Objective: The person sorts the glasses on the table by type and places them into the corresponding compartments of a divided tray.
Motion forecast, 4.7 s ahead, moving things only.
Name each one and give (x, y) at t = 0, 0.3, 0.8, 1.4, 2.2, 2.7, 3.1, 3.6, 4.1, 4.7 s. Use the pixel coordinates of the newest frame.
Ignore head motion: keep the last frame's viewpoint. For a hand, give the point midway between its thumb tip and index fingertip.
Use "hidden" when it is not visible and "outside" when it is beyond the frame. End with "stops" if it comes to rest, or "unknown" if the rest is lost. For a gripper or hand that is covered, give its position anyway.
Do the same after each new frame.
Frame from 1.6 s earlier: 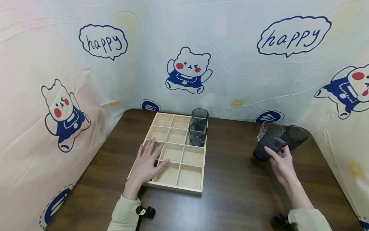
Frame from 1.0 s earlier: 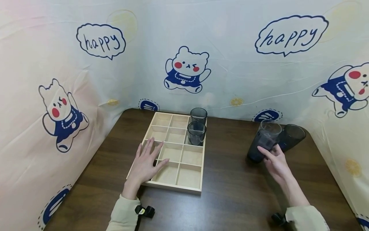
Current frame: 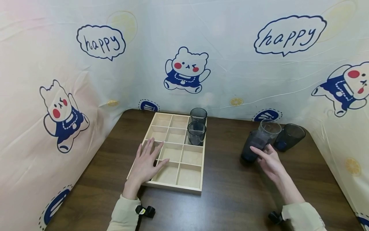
dark gray tumbler glass: (254, 147) (249, 147) (241, 147) (233, 148) (221, 147) (214, 147) (209, 148) (203, 147) (198, 147) (195, 149)
right hand: (250, 142) (245, 142) (236, 143) (228, 144) (214, 144) (206, 144) (202, 144) (196, 144) (190, 146) (187, 151)

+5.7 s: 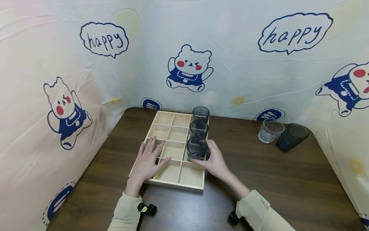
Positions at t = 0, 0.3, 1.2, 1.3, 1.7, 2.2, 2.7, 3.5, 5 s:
dark gray tumbler glass: (292, 137) (292, 137) (292, 137) (292, 137) (292, 137) (292, 137) (292, 137) (293, 137) (288, 147)
right hand: (190, 151) (190, 151) (209, 153) (213, 153) (233, 154) (257, 152) (285, 151) (288, 137) (282, 146)

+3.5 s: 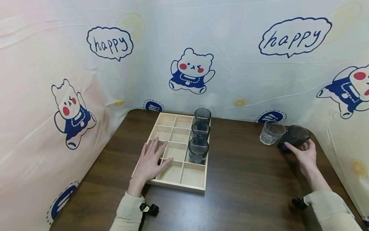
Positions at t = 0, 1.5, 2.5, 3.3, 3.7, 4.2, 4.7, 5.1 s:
dark gray tumbler glass: (294, 139) (289, 148) (264, 164) (235, 162) (219, 164) (203, 168) (196, 170) (194, 172)
right hand: (289, 139) (284, 148) (258, 162) (228, 162) (210, 164) (193, 169) (186, 172) (186, 173)

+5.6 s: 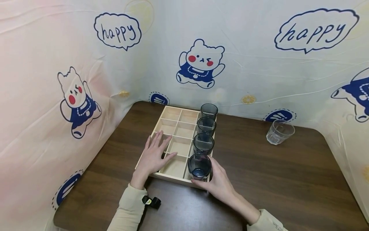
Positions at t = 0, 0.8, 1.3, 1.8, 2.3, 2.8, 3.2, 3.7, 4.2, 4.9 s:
clear faceted glass: (280, 132) (280, 132) (280, 132) (280, 132) (280, 132) (280, 132) (280, 132) (280, 133) (279, 134) (267, 138)
right hand: (191, 169) (209, 168) (227, 161) (248, 154) (280, 139) (286, 134) (283, 132) (277, 128) (273, 127) (262, 132)

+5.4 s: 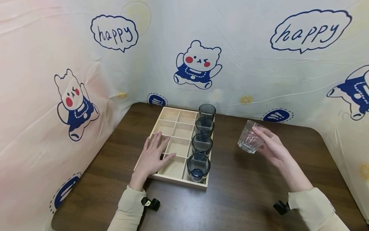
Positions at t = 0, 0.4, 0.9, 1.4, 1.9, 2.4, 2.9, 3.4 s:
clear faceted glass: (252, 137) (240, 130) (223, 116) (206, 108) (190, 103) (186, 107) (184, 113) hidden
right hand: (249, 128) (237, 118) (218, 104) (202, 95) (186, 97) (181, 104) (180, 107) unknown

